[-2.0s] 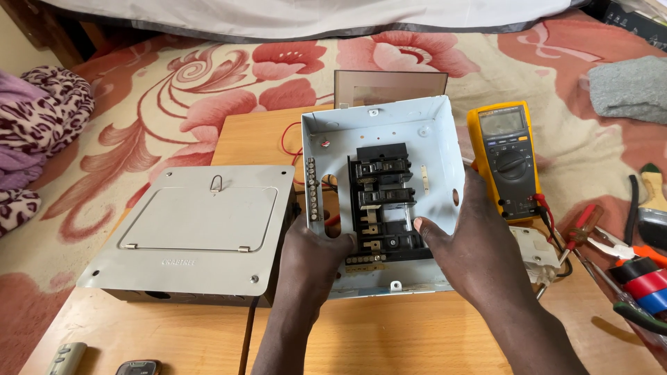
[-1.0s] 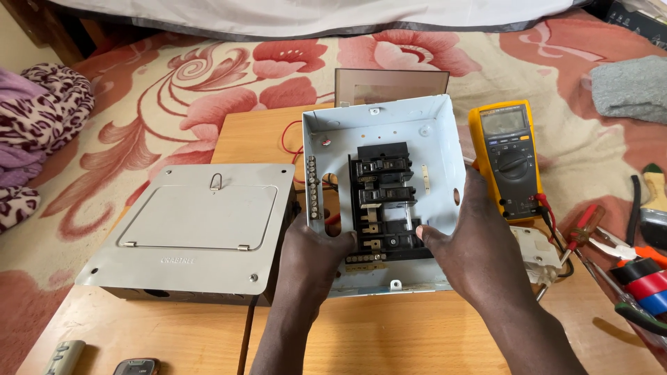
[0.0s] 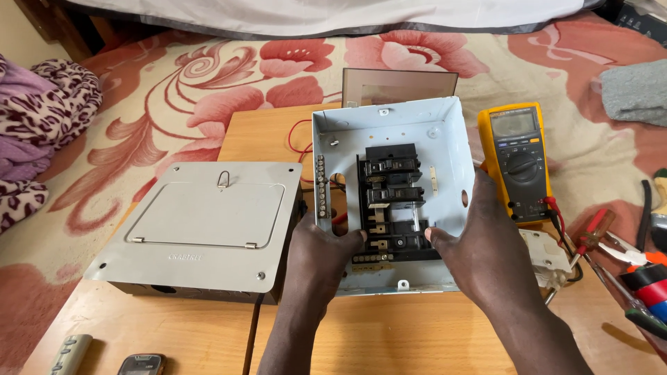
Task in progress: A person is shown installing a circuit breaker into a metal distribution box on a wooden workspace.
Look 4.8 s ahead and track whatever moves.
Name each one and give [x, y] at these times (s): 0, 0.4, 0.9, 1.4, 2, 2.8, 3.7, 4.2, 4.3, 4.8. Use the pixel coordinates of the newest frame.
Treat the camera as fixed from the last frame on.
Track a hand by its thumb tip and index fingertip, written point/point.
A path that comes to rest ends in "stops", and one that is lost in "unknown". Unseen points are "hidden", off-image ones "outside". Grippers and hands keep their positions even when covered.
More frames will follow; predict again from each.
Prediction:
right hand: [432, 233]/[457, 175] [433, 237]/[461, 175] [418, 242]/[464, 169] [428, 240]/[465, 173] [428, 238]/[461, 176] [450, 229]/[462, 183] [436, 227]/[459, 180] stops

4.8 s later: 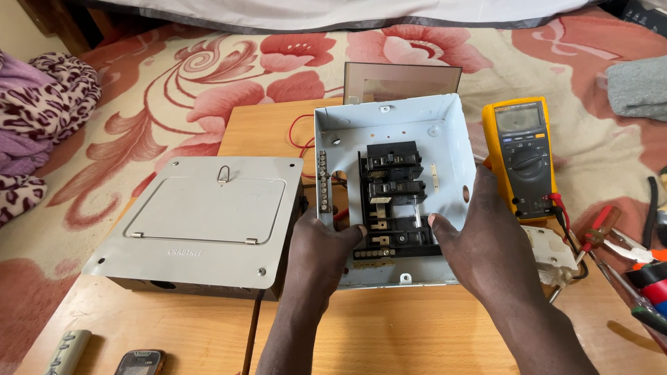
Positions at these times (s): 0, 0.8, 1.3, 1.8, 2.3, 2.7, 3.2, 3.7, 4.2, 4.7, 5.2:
left hand: [363, 229]/[347, 224] [361, 230]/[353, 225] [356, 232]/[345, 230] [353, 235]/[336, 236] [353, 235]/[343, 233] [347, 234]/[341, 233] [342, 232]/[336, 232] [321, 231]/[337, 226] [320, 229]/[339, 188] [322, 230]/[344, 192] [317, 236]/[340, 190]
right hand: [437, 221]/[462, 174] [435, 219]/[463, 177] [436, 220]/[463, 176] [436, 219]/[464, 178] [436, 219]/[463, 178] [435, 220]/[461, 178] [463, 211]/[470, 180] [472, 212]/[469, 180] [473, 213]/[481, 210] [470, 211]/[481, 206] [471, 219]/[480, 206]

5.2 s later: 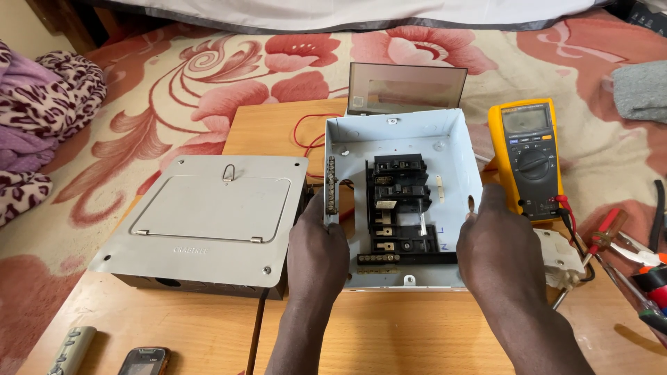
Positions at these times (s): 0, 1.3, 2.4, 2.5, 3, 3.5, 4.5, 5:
open pale blue metal distribution box: [401, 199] [407, 228] stops
white circuit breaker with red switch: [561, 256] [561, 256] [441, 217] [432, 215] [428, 219] [420, 220] [417, 237] [412, 236]
left hand: [323, 234]/[345, 189] [339, 227]/[333, 223] [441, 213]/[400, 242] [425, 206]/[377, 235] [405, 194]/[413, 230] [414, 227]/[399, 227] [404, 252]/[390, 227] [399, 246]/[386, 226]
right hand: [476, 219]/[485, 207] [512, 229]/[519, 203] [421, 247]/[414, 185] [408, 250]/[407, 179] [432, 203]/[412, 211] [428, 228]/[422, 195] [426, 254]/[412, 217] [418, 250]/[408, 212]

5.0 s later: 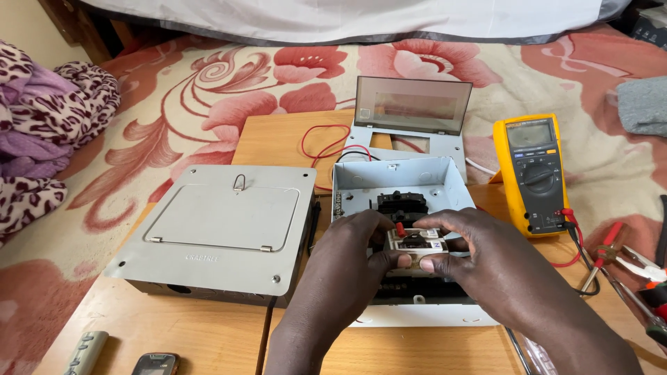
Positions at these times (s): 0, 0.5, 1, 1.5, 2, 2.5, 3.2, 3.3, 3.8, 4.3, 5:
open pale blue metal distribution box: [409, 240] [409, 240] [409, 240] [409, 240] [407, 240] [407, 223] [394, 203] [397, 201] [407, 195] stops
white circuit breaker with red switch: [418, 248] [415, 251] [421, 247] [413, 252] [407, 246] [407, 246] [407, 246] [407, 246] [416, 226] [420, 228] [421, 232]
left hand: [405, 257]/[392, 237] [400, 264]/[388, 246] [407, 258]/[393, 241] [405, 265]/[390, 247] [345, 223]/[330, 204] [350, 208]/[351, 229] [352, 234]/[345, 241] [352, 239]/[344, 241] [354, 234]/[335, 216] [358, 235]/[350, 221] [347, 223]/[353, 229]
right hand: [423, 261]/[413, 224] [422, 268]/[411, 230] [426, 264]/[416, 227] [417, 247]/[411, 231] [477, 226]/[491, 215] [476, 227]/[479, 247] [460, 193]/[467, 192] [403, 227]/[418, 191] [434, 222]/[431, 207] [450, 227]/[446, 213] [454, 231]/[453, 221]

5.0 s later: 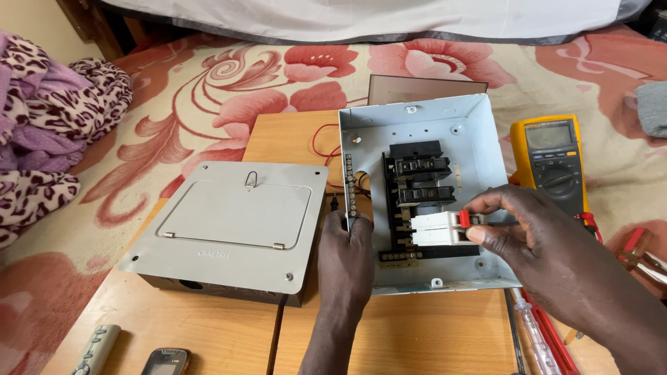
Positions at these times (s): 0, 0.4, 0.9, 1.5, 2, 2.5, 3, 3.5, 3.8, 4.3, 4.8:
white circuit breaker with red switch: [446, 228] [441, 229] [438, 229] [427, 235] [418, 238] stops
left hand: [362, 219]/[368, 226] [366, 227]/[349, 210] [359, 220]/[367, 226] [363, 224]/[363, 217] [364, 224]/[362, 216] [402, 206]/[364, 218] [415, 216]/[370, 212] [402, 210]/[366, 213] [403, 207]/[364, 219] [404, 209]/[351, 213] [404, 212]/[361, 221]
right hand: [473, 229]/[471, 220] [470, 232]/[465, 220] [469, 231]/[463, 225] [457, 235]/[441, 219] [440, 242]/[433, 221] [433, 237]/[425, 216] [439, 241]/[431, 210] [442, 250]/[428, 214] [439, 249]/[424, 212] [441, 251]/[420, 208] [473, 198]/[479, 184]

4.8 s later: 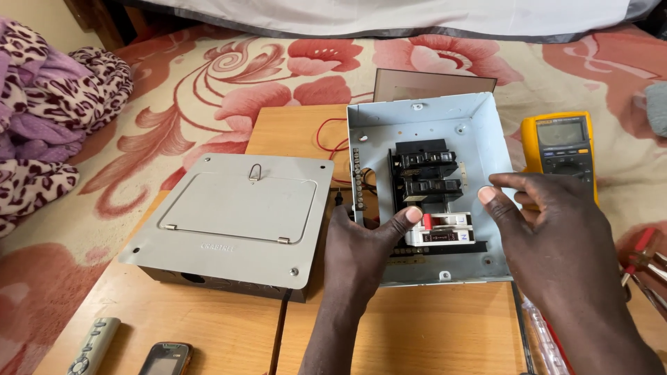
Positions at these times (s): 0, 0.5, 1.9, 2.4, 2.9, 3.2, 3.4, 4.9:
open pale blue metal distribution box: [428, 190] [432, 188] [442, 183] [440, 184] [440, 183] [448, 183] [452, 185] [439, 197]
left hand: [416, 207]/[369, 217] [421, 207]/[367, 212] [421, 220]/[369, 184] [412, 216]/[350, 186] [416, 217]/[355, 185] [422, 225]/[357, 183] [425, 228]/[357, 182] [375, 190]/[384, 187]
right hand: [488, 194]/[493, 180] [445, 225]/[466, 177] [424, 241]/[439, 198] [415, 237]/[449, 208] [514, 182]/[481, 185] [506, 150]/[477, 158] [488, 158]/[466, 200] [450, 226]/[482, 155]

